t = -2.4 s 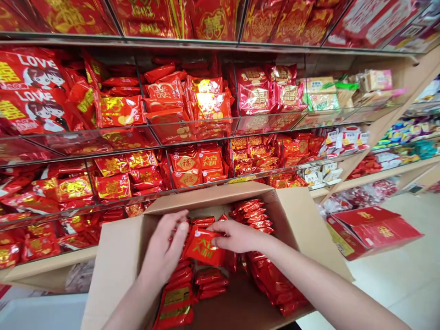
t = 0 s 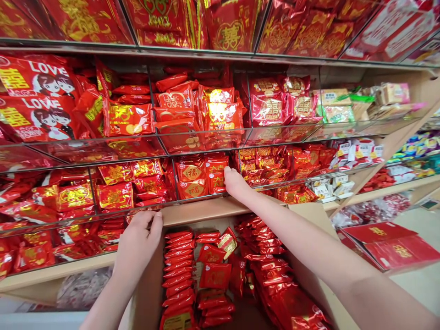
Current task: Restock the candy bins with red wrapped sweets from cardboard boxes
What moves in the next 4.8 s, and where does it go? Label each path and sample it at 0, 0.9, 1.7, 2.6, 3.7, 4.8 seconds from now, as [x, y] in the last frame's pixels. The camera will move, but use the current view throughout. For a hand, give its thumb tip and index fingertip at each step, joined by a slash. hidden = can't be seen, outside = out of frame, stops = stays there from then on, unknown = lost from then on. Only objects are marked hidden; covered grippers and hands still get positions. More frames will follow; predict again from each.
red sweet packet with gold lettering: hidden hidden [229, 280] [230, 264] [231, 292] [231, 287]
left hand: [161, 214]/[160, 220] [159, 215]/[159, 221] [220, 259]/[218, 247] [208, 243]/[211, 261] outside/[200, 314] outside/[193, 320]
right hand: [228, 180]/[224, 175] [218, 323]/[214, 311] [229, 262]/[226, 255] [239, 235]/[241, 248] [234, 273]/[230, 267] outside

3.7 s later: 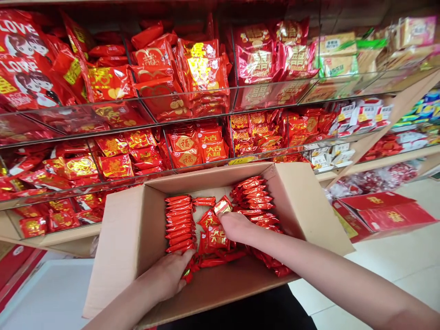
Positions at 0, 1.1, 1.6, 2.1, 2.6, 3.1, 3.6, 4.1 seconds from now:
red sweet packet with gold lettering: [187, 271] [186, 265] [195, 220] [201, 209] [206, 204] [209, 215] [212, 211] [217, 199]
left hand: [182, 283]/[196, 256] [183, 271]/[188, 257] [185, 201]/[187, 208] [176, 192]/[189, 197] [179, 185]/[188, 196] [189, 190]/[195, 201] [191, 184]/[197, 199] [179, 188]/[177, 193]
right hand: [223, 227]/[221, 223] [192, 281]/[194, 270] [201, 203]/[200, 214] [212, 192]/[211, 201] [220, 183]/[220, 193] [221, 188]/[224, 202] [227, 184]/[230, 197] [227, 201]/[222, 197]

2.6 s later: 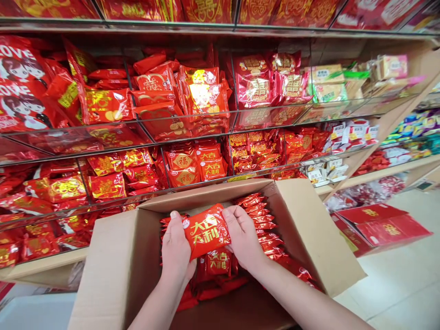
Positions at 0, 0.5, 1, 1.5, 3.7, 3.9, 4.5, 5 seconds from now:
red sweet packet with gold lettering: [219, 262] [219, 262] [219, 262] [219, 262] [219, 262] [219, 262] [214, 265] [196, 240]
red sweet packet with gold lettering: [206, 231] [211, 244] [213, 240] [219, 227] hidden [209, 155] stops
left hand: [178, 212]/[187, 223] [189, 218]/[195, 229] [191, 211]/[197, 227] [178, 217]/[175, 221] [156, 210]/[155, 203] [156, 210]/[155, 204] [157, 211]/[155, 202] [181, 226]/[187, 236]
right hand: [223, 209]/[223, 220] [223, 214]/[226, 229] [230, 210]/[233, 223] [231, 231]/[225, 226] unknown

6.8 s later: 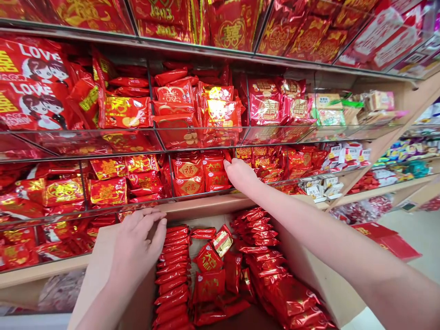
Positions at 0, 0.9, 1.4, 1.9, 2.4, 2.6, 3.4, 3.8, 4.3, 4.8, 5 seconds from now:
open cardboard box: [217, 273] [216, 280] [221, 281] [223, 276] [222, 280] stops
red sweet packet with gold emblem: hidden hidden hidden hidden hidden hidden [217, 263] [246, 252] [230, 246] [235, 238] [233, 237]
left hand: [165, 222]/[165, 217] [164, 223]/[166, 220] [166, 223]/[167, 219] [167, 221]/[167, 218] [208, 318]/[219, 308] [218, 309]/[227, 302] [225, 269]/[228, 254] [237, 234]/[236, 223] [224, 232]/[226, 230] [217, 223]/[221, 237] [217, 221]/[222, 237]
right hand: [232, 167]/[226, 162] [232, 162]/[228, 161] [224, 181]/[220, 177] [215, 173]/[211, 171] [242, 197]/[241, 200] [254, 216]/[251, 212] [257, 221]/[248, 216] [242, 230]/[235, 228] [236, 224]/[235, 227] [250, 206]/[258, 225] [251, 206]/[252, 226]

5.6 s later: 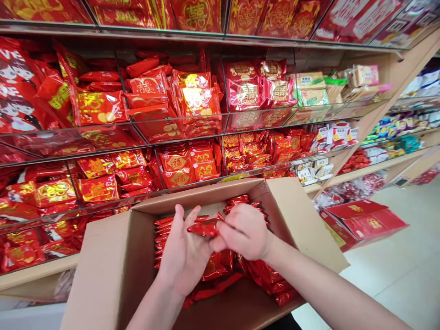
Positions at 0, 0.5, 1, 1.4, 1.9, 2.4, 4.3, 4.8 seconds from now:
open cardboard box: [206, 258] [206, 258] [206, 258] [206, 258] [206, 258] [202, 262] [180, 240] [201, 256]
red sweet packet with gold emblem: [206, 226] [206, 224] [208, 226] [222, 232] [212, 211] [195, 150] hidden hidden
left hand: [188, 206]/[200, 203] [194, 216]/[183, 199] [212, 226]/[207, 217] [229, 238]/[220, 226] [178, 217]/[175, 208] [152, 210]/[153, 206] [149, 214]/[151, 210] [151, 214]/[151, 209]
right hand: [216, 241]/[218, 236] [217, 221]/[217, 221] [224, 219]/[228, 224] [228, 208]/[229, 218] [222, 208]/[227, 199] [198, 149]/[202, 144] [175, 145]/[177, 148] [224, 215]/[221, 220]

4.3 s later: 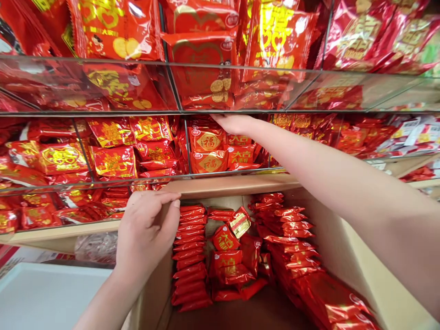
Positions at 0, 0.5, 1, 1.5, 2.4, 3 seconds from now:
open cardboard box: [230, 258] [256, 285] [262, 284] outside stops
red sweet packet with gold diamond: hidden hidden [345, 306] [325, 298] [302, 265] [272, 254]
left hand: [176, 205]/[180, 200] [179, 204]/[178, 197] [193, 207]/[189, 198] [296, 262]/[287, 256] [269, 270]/[252, 227] [272, 275]/[247, 246]
right hand: [208, 115]/[209, 120] [268, 218]/[261, 222] [341, 329]/[333, 308] [313, 248]/[323, 269] [309, 232]/[294, 224] [293, 262]/[287, 251]

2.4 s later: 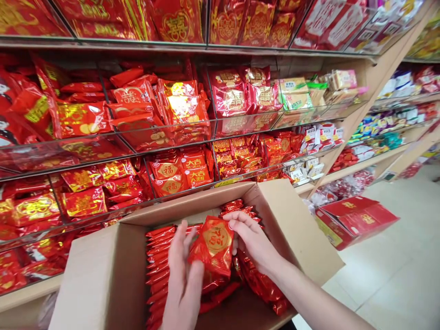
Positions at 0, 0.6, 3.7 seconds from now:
red sweet packet with gold diamond: [214, 244] [201, 244] [169, 171]
left hand: [201, 256]/[192, 229] [206, 260]/[197, 247] unknown
right hand: [227, 222]/[225, 221] [219, 247]/[224, 242] [247, 253]/[247, 247]

